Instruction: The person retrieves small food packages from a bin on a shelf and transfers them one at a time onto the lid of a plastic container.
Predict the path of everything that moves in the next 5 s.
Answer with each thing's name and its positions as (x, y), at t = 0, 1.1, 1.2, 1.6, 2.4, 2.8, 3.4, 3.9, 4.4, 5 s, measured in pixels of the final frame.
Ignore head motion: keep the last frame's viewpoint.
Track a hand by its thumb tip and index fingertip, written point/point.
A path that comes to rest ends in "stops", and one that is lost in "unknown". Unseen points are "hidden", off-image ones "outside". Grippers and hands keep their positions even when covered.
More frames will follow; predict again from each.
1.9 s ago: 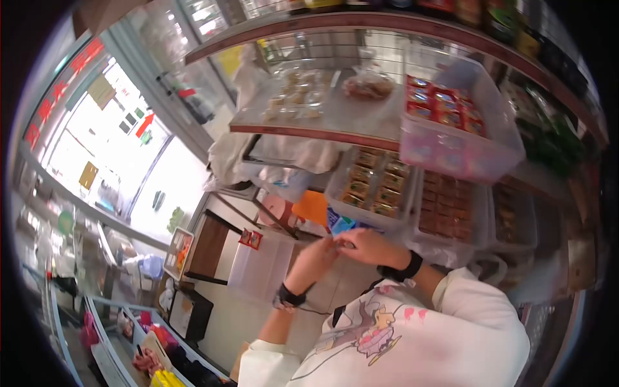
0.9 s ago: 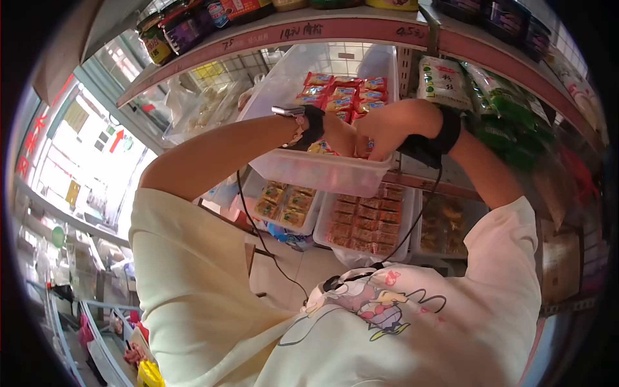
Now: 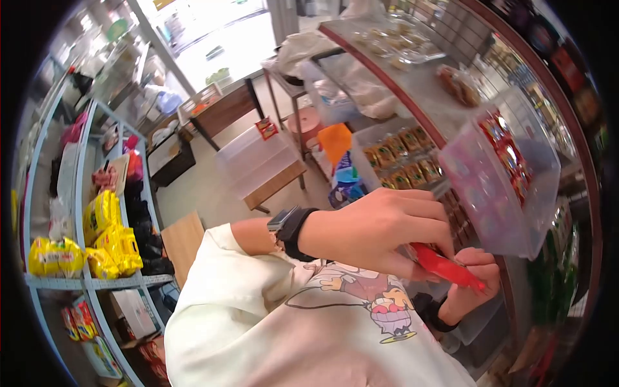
small red snack packet: (445, 266) (248, 158) (257, 156) (273, 148) (276, 141) stops
left hand: (426, 273)/(445, 258) (245, 169)/(244, 168) (254, 166)/(253, 166) (270, 153)/(270, 157) (273, 149)/(273, 151) (273, 146)/(271, 148) (236, 174)/(225, 178) (174, 219)/(166, 231) (226, 206)/(229, 195) (256, 196)/(257, 203)
right hand: (459, 271)/(466, 270) (264, 152)/(263, 153) (270, 152)/(270, 153) (282, 146)/(283, 145) (279, 145)/(285, 137) (284, 143)/(287, 138) (295, 152)/(298, 148) (283, 183)/(283, 182) (284, 189)/(285, 189) (289, 189)/(290, 188)

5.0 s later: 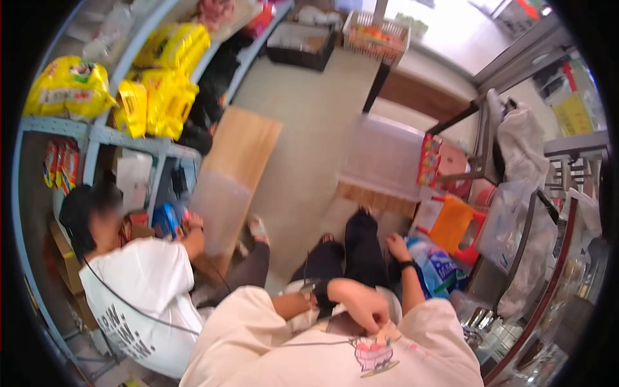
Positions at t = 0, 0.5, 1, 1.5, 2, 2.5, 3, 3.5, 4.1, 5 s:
small red snack packet: hidden hidden hidden hidden outside hidden outside (398, 369) (413, 256) (429, 145)
left hand: (375, 333)/(366, 328) (342, 373)/(337, 365) outside unknown
right hand: (386, 240)/(387, 236) (403, 302)/(407, 293) outside unknown

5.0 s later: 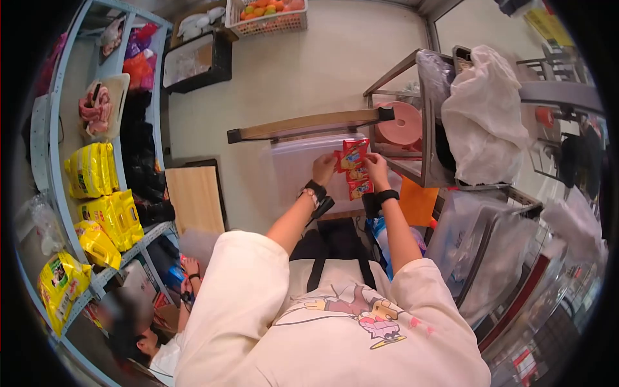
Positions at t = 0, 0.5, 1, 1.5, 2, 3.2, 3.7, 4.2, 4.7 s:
left hand: (334, 158)/(336, 155) (340, 150)/(344, 145) (285, 202)/(287, 201) (267, 301)/(269, 292) (293, 368)/(299, 365) outside outside outside outside
right hand: (364, 158)/(365, 153) (376, 152)/(375, 148) (376, 185)/(375, 182) (414, 262)/(423, 248) outside/(338, 384) outside outside outside outside

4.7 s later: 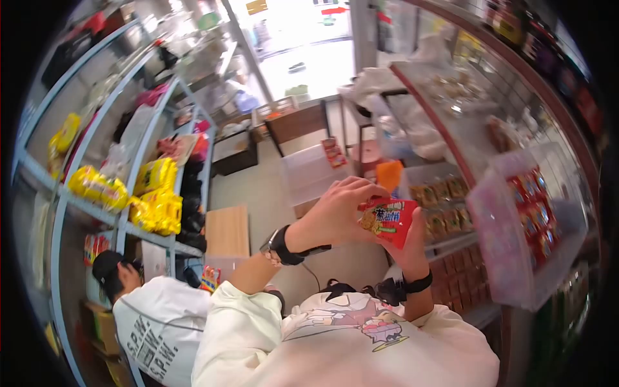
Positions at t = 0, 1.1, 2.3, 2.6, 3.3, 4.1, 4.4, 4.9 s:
small red snack packet: (389, 221) (296, 168) (333, 155) stops
left hand: (377, 234)/(386, 196) (296, 178)/(291, 161) (332, 156)/(326, 159) (324, 158)/(321, 160) (311, 184)/(312, 185) (340, 170)/(343, 169) (359, 130)/(366, 128) (532, 186)/(540, 187)
right hand: (425, 203)/(385, 198) (301, 164)/(299, 165) (335, 153)/(341, 149) (336, 153)/(344, 150) (333, 158)/(335, 161) (332, 181)/(336, 179) (343, 181)/(345, 181) (439, 259)/(450, 246)

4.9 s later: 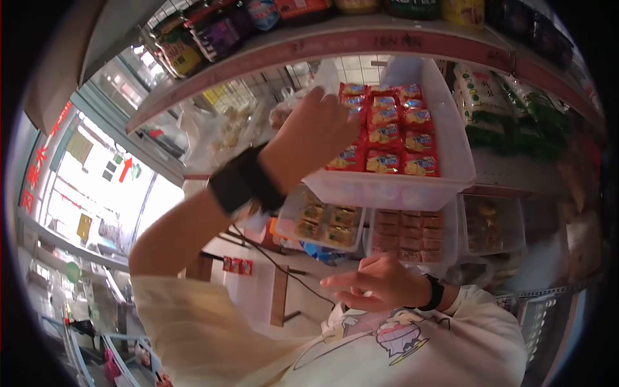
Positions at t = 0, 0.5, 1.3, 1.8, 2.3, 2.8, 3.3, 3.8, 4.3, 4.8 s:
small red snack packet: (383, 163) (386, 164) (343, 185) (237, 306) (219, 331) (232, 300) (246, 275) (246, 268) stops
left hand: (335, 136)/(341, 126) (378, 168)/(373, 147) (336, 200)/(328, 176) (235, 315)/(230, 307) (212, 334)/(219, 332) (229, 302)/(235, 300) (246, 279)/(250, 278) (245, 274)/(248, 275) (262, 318)/(266, 317) (284, 340)/(288, 339)
right hand: (343, 293)/(332, 285) (416, 253)/(419, 245) (356, 268)/(352, 256) (252, 307)/(251, 302) (224, 329)/(224, 325) (233, 297)/(236, 295) (246, 273)/(245, 266) (247, 267)/(245, 257) (251, 266)/(249, 253) (286, 287)/(290, 283)

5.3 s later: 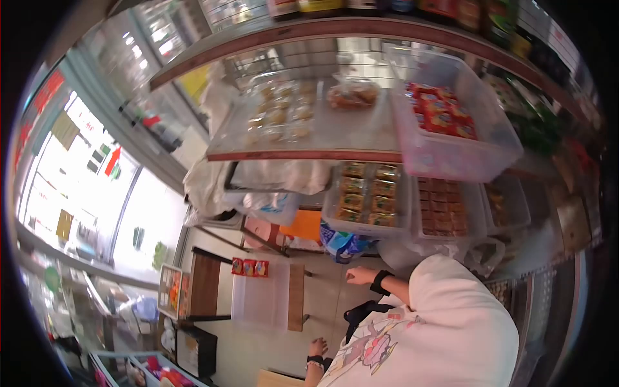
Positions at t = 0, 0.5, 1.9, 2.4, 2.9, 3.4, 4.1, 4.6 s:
small red snack packet: hidden hidden hidden (424, 243) (360, 320) (329, 323) (334, 315) (329, 310)
left hand: (321, 337)/(323, 336) (435, 214)/(441, 196) (476, 122)/(470, 111) (429, 252)/(420, 243) (368, 324)/(360, 322) (330, 328)/(325, 328) (331, 319)/(327, 319) (328, 316)/(324, 315)
right hand: (348, 281)/(347, 276) (486, 207)/(476, 206) (505, 165)/(503, 166) (481, 242)/(467, 247) (347, 327)/(341, 321) (330, 315)/(334, 318) (332, 270)/(325, 264) (330, 297)/(334, 295)

